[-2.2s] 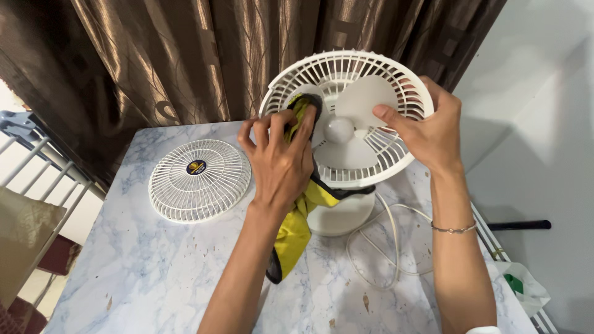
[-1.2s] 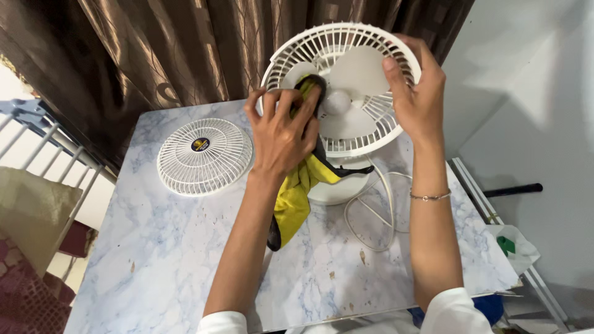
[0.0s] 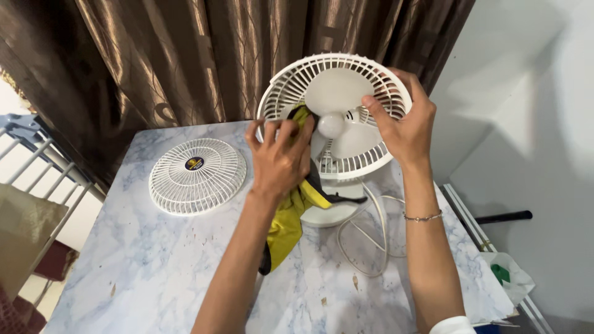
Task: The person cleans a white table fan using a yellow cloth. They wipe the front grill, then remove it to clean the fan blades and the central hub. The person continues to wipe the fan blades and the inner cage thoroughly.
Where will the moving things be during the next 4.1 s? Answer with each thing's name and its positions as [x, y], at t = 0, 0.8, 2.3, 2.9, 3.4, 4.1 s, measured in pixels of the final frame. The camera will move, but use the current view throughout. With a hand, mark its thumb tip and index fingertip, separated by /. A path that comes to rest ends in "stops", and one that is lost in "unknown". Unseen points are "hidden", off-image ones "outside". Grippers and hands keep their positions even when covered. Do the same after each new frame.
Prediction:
left hand: [304, 138]/[312, 118] [298, 141]/[304, 125] [290, 143]/[298, 116] stops

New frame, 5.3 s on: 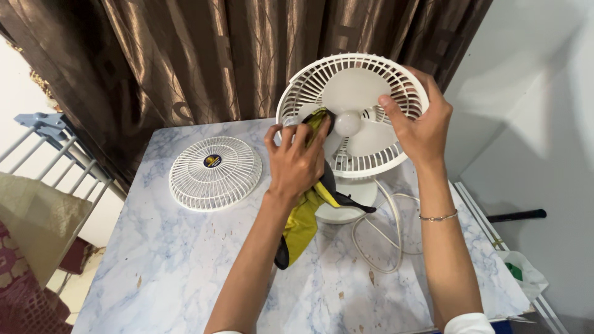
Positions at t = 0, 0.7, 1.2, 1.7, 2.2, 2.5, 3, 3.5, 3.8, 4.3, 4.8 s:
left hand: [315, 145]/[327, 118] [316, 142]/[323, 113] [316, 144]/[327, 117] [318, 141]/[328, 112] [310, 141]/[317, 113] [314, 146]/[322, 119] [313, 147]/[319, 119] [318, 149]/[328, 124] [318, 152]/[326, 124] [323, 154]/[334, 129] [311, 143]/[319, 122]

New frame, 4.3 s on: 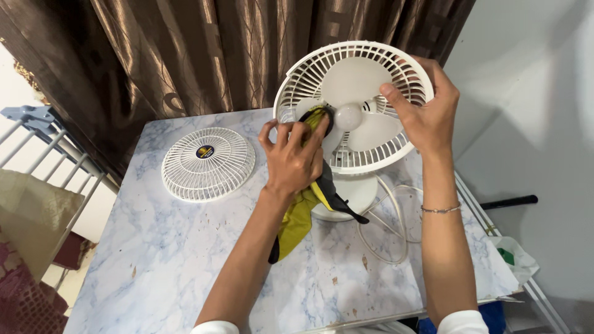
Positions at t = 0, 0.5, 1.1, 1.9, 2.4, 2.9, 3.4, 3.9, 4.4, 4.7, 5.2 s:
yellow cloth with dark trim: [304, 197] [299, 192] [301, 189] [293, 186] [293, 188] [299, 189] [299, 196] [302, 194] [303, 194] [296, 196] [288, 190]
left hand: [316, 143]/[326, 118] [304, 133]/[311, 110] [303, 131]/[316, 103] [297, 121]/[310, 97] [296, 123]/[309, 96] [319, 148]/[322, 119] [314, 159]/[331, 137] [322, 156]/[335, 137] [322, 156]/[332, 139] [304, 157]/[309, 146] [278, 142]/[285, 124]
right hand: [382, 84]/[401, 64] [383, 83]/[401, 62] [373, 78]/[397, 54] [368, 120]/[369, 112] [368, 122]/[370, 113] [368, 121]/[371, 112] [366, 123]/[368, 110] [365, 122]/[367, 109] [366, 125]/[366, 113] stops

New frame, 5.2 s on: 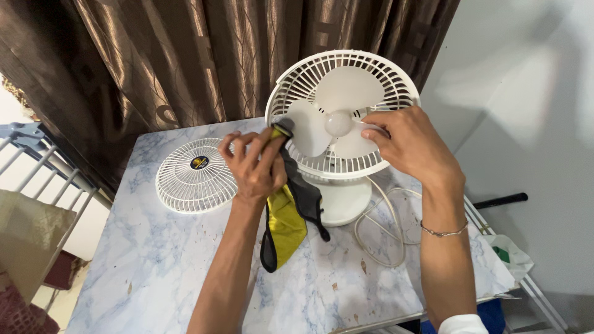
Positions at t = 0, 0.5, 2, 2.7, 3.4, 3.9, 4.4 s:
yellow cloth with dark trim: [288, 199] [296, 197] [294, 197] [294, 196] [291, 196] [286, 180] [291, 188]
left hand: [276, 153]/[282, 136] [317, 165]/[320, 139] [329, 173]/[318, 137] [327, 172]/[316, 135] [326, 170]/[306, 134] [327, 136]/[308, 96] [322, 152]/[311, 114]

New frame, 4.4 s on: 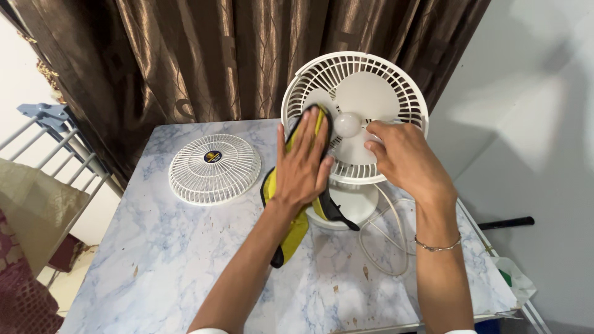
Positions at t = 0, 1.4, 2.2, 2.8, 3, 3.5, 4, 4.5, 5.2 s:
yellow cloth with dark trim: [297, 187] [298, 189] [299, 203] [300, 203] [299, 204] [300, 203] [299, 203] [297, 212] [298, 191]
left hand: [330, 154]/[322, 117] [337, 164]/[324, 125] [307, 185]/[325, 162] [305, 185]/[322, 166] [321, 192]/[335, 172] [303, 185]/[320, 164] [300, 179]/[319, 156] [317, 193]/[327, 180] [304, 137]/[320, 108]
right hand: [367, 144]/[369, 133] [366, 145]/[368, 134] [368, 147]/[371, 139] [368, 147]/[369, 138] [365, 149]/[366, 138] [358, 159]/[364, 146] [363, 160]/[372, 156] [341, 164]/[353, 161] [358, 142]/[372, 127]

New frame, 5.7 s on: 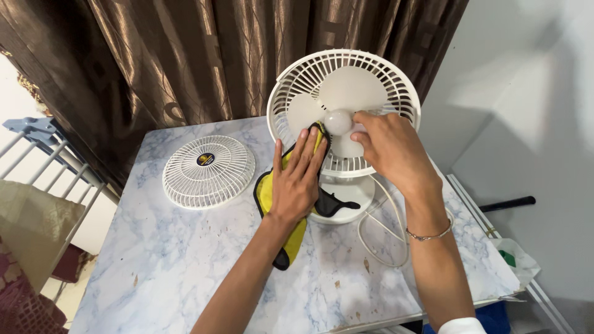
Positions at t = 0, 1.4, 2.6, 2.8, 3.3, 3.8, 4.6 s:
yellow cloth with dark trim: [291, 195] [289, 181] [299, 192] [293, 181] [300, 185] [303, 185] [302, 191]
left hand: [306, 166]/[322, 136] [328, 135]/[310, 97] [328, 165]/[317, 128] [332, 141]/[319, 101] [328, 138]/[317, 99] [322, 158]/[299, 127] [311, 163]/[311, 132]

